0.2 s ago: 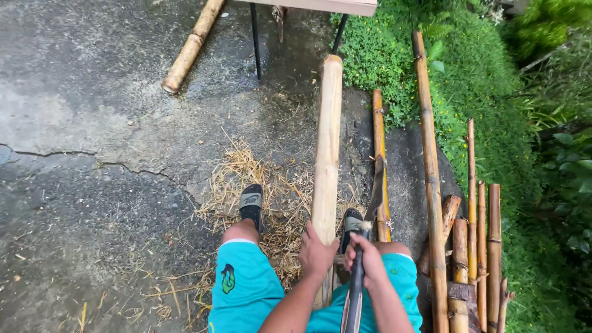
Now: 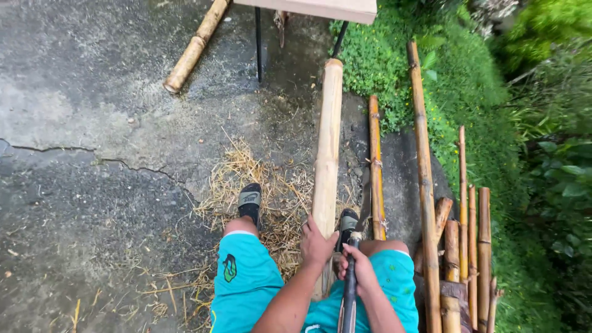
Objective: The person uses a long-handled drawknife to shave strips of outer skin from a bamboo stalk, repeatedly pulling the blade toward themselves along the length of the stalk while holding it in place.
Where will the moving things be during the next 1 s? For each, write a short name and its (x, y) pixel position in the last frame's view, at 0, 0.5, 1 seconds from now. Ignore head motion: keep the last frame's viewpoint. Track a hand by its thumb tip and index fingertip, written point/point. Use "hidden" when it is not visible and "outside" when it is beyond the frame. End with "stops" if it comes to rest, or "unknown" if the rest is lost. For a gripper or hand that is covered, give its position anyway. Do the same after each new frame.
left hand: (336, 232)/(306, 213) (336, 244)/(308, 219) (337, 228)/(325, 230)

